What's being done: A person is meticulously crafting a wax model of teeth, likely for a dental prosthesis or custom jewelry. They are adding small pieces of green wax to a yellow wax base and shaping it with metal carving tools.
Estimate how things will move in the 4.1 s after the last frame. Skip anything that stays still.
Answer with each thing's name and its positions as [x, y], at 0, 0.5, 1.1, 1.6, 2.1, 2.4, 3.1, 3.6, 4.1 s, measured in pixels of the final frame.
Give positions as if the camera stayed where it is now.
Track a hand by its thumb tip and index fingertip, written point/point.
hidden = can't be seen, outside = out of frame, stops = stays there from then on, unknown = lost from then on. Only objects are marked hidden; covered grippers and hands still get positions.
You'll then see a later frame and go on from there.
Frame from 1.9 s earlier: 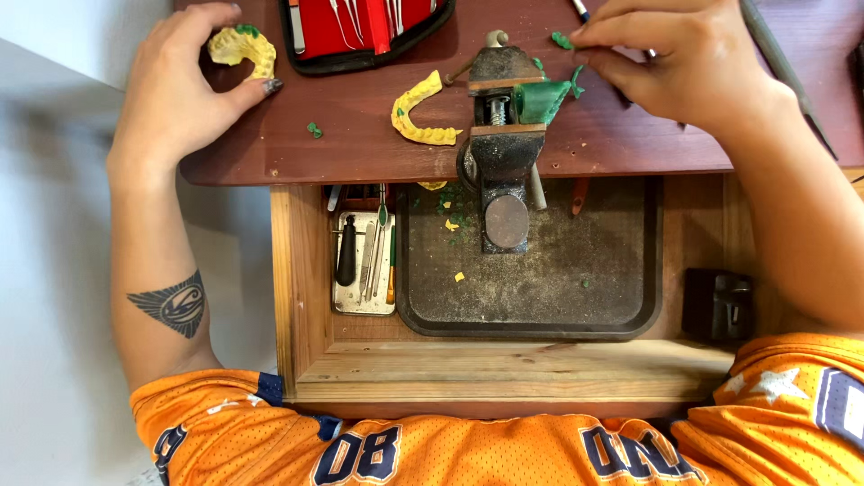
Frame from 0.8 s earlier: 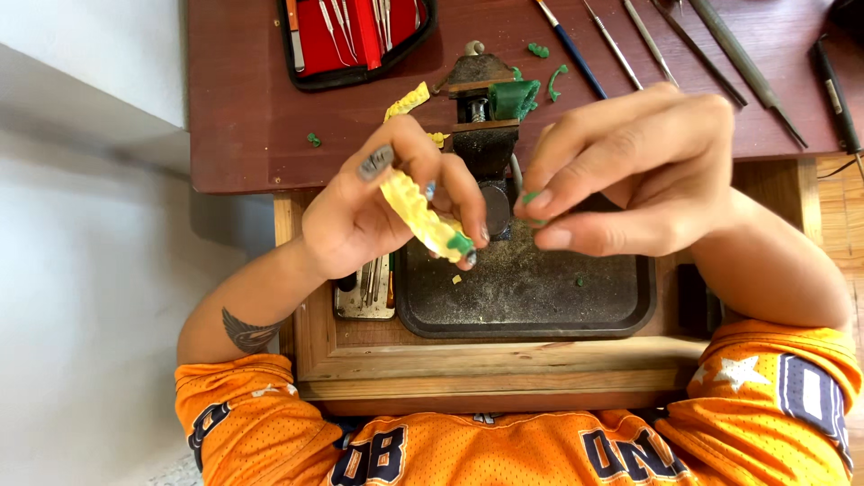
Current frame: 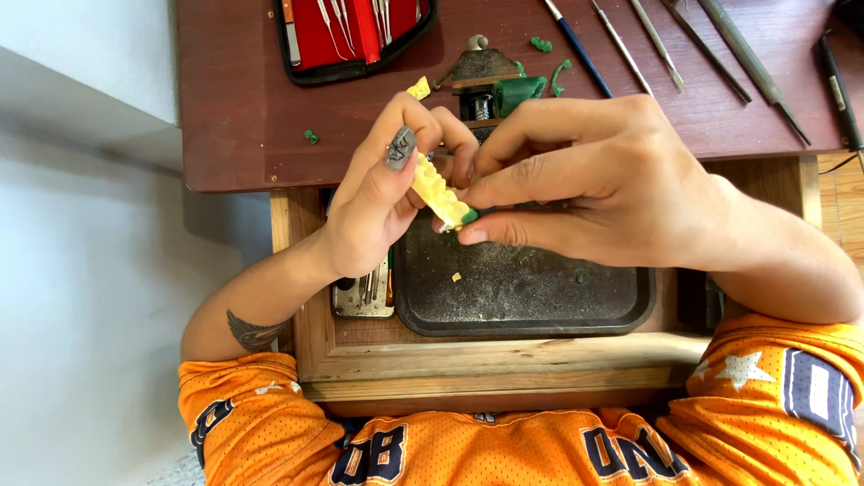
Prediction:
yellow dental cast with green wax teeth: [440, 196] [444, 197] [429, 171] [412, 162] [421, 191] [438, 216] [458, 253] [445, 252] [462, 281]
left hand: [414, 153]/[425, 162] [412, 156]/[420, 168] [394, 157]/[437, 127] [419, 231]/[414, 118] [437, 244]/[413, 158] [461, 254]/[431, 188] [471, 246]/[461, 236] [471, 268]/[471, 277] [477, 302]/[490, 305]
right hand: [471, 241]/[467, 204] [476, 234]/[476, 204] [548, 37]/[550, 45] [518, 58]/[512, 40] [538, 61]/[552, 97] [465, 258]/[467, 225] [486, 278]/[485, 252] [497, 288]/[484, 268] [561, 45]/[542, 31]

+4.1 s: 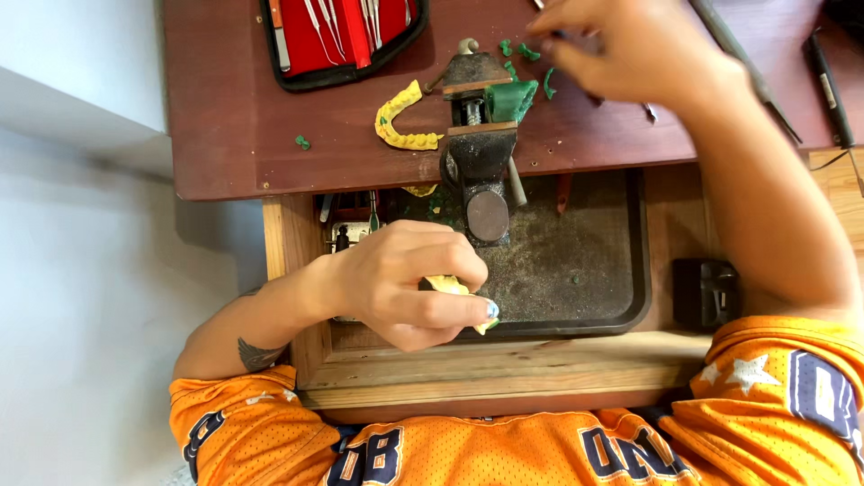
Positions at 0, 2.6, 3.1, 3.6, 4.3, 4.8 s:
yellow dental cast with green wax teeth: [456, 290] [458, 221] [439, 212] [454, 254] [434, 217] [458, 223]
double-ended steel wax carver: [649, 111] [707, 78] [652, 173] [555, 235] [634, 165] [563, 281]
left hand: [472, 310]/[484, 314] [479, 254]/[461, 185] [450, 249]/[466, 179] [453, 299]/[485, 214] [432, 255]/[472, 179] [469, 261]/[486, 185]
right hand: [552, 46]/[532, 33] [713, 11]/[685, 53] [665, 183]/[620, 182] [478, 255]/[510, 254] [631, 202]/[592, 174] [566, 274]/[543, 260]

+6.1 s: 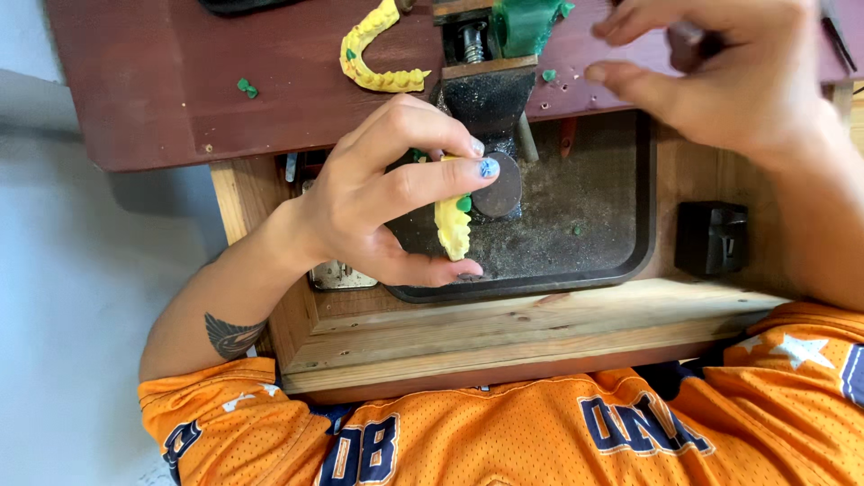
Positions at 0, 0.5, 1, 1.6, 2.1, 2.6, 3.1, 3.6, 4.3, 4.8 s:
yellow dental cast with green wax teeth: [452, 220] [459, 234] [460, 233] [460, 236] [467, 217] [469, 209] [473, 209] [473, 211] [472, 219] [456, 254]
double-ended steel wax carver: [610, 228] [591, 233] [591, 213] [600, 212] [719, 180] [656, 140] [659, 163] [662, 214] [698, 211] [589, 206]
left hand: [478, 265]/[485, 177] [484, 289]/[468, 188] [487, 285]/[471, 188] [485, 291]/[479, 193] [489, 270]/[472, 189] [496, 262]/[470, 177] [499, 261]/[474, 181] [502, 264]/[473, 185] [499, 272]/[472, 187] [466, 337]/[469, 207]
right hand: [595, 56]/[618, 41] [509, 205]/[481, 189] [515, 213]/[471, 199] [520, 220]/[480, 206] [805, 183]/[655, 183] [595, 181]/[622, 145] [603, 195]/[631, 166] [596, 222]/[635, 208] [686, 240]/[700, 212] [516, 255]/[529, 256]

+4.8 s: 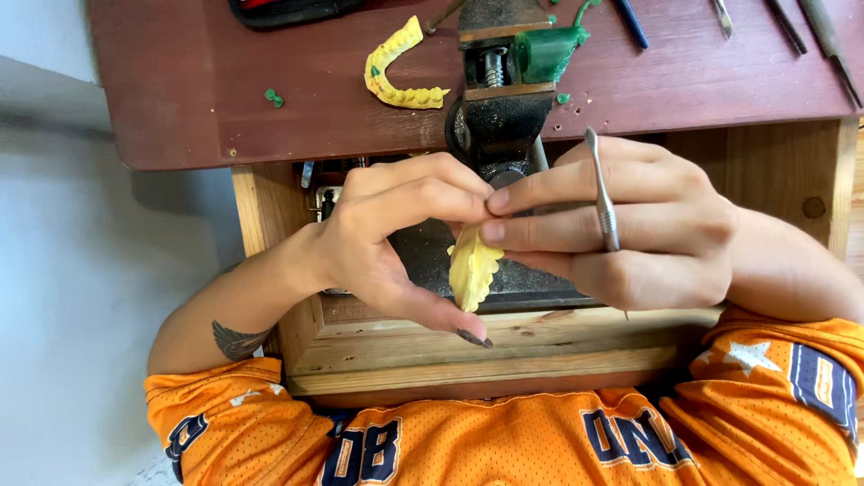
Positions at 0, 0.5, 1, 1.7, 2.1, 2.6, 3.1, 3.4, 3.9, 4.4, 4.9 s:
yellow dental cast with green wax teeth: [473, 263] [474, 256] [485, 245] [479, 269] [479, 264] [485, 237] [489, 241] [472, 223] [477, 221] stops
double-ended steel wax carver: [607, 223] [660, 203] [665, 95] [609, 263] [630, 238] [669, 238] [689, 216] [698, 230] [689, 199] [677, 169] [673, 182]
small green wax tooth cap: [505, 208] [507, 216] [585, 99] stops
left hand: [480, 343]/[488, 218] [477, 337]/[490, 209] [496, 296]/[497, 224] [490, 328]/[481, 240] [485, 332]/[481, 230] [487, 274]/[494, 210] [497, 285]/[482, 231] [420, 255]/[483, 178] [445, 226]/[495, 168] [451, 212]/[492, 161] [454, 205]/[494, 159]
right hand: [536, 266]/[547, 268] [519, 252]/[562, 260] [579, 110]/[663, 111] [586, 281]/[620, 299] [620, 286]/[619, 286] [635, 224]/[651, 226] [653, 245]/[679, 226] [673, 252]/[682, 235] [667, 231]/[686, 192] [634, 179]/[677, 166] [626, 182]/[680, 182]

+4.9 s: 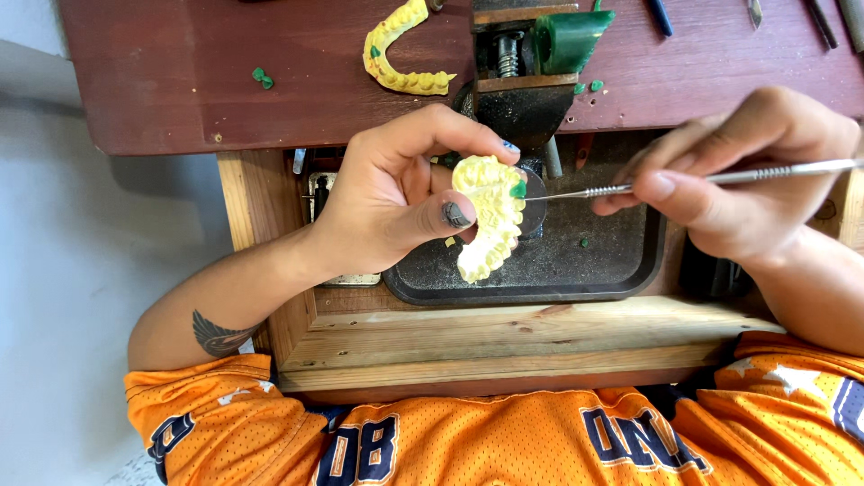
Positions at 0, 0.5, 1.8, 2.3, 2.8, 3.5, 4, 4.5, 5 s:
yellow dental cast with green wax teeth: [490, 213] [489, 210] [497, 228] [497, 223] [496, 226] [501, 229] [497, 228] [502, 235] [511, 247]
double-ended steel wax carver: [695, 181] [696, 225] [692, 217] [694, 254] [706, 262] [701, 238] [749, 183] [639, 208] [649, 232]
left hand: [464, 204]/[505, 152] [465, 193]/[500, 150] [501, 267]/[505, 254] [499, 261]/[503, 219] [496, 271]/[491, 269] [494, 269]/[495, 265] [494, 254]/[502, 260] [516, 281]/[514, 270] [498, 288]/[517, 287]
right hand: [644, 179]/[702, 181] [645, 224]/[691, 227] [642, 235]/[671, 219] [639, 252]/[674, 252] [668, 269]/[697, 272] [645, 260]/[675, 242] outside/[789, 178] [518, 280]/[660, 245] [528, 287]/[667, 285]

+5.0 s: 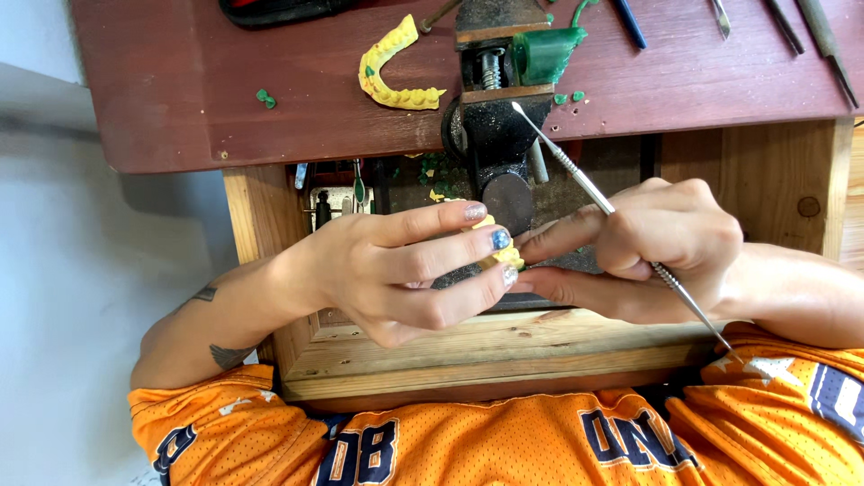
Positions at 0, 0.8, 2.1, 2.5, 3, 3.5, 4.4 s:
yellow dental cast with green wax teeth: [498, 246] [478, 230] [490, 232] [489, 233] [484, 258] stops
double-ended steel wax carver: [624, 227] [698, 205] [679, 266] [742, 216] [590, 265] [597, 252] [587, 180]
left hand: [487, 285]/[504, 283] [488, 282]/[494, 263] [503, 284]/[510, 266] [500, 291]/[508, 269] [485, 326]/[502, 289] [495, 321]/[501, 284] [460, 337]/[490, 271]
right hand: [515, 284]/[642, 276] [803, 271]/[742, 226] [658, 285]/[679, 260] [852, 280]/[774, 232] [601, 307]/[605, 292] [603, 283]/[605, 286] [526, 251]/[624, 230]

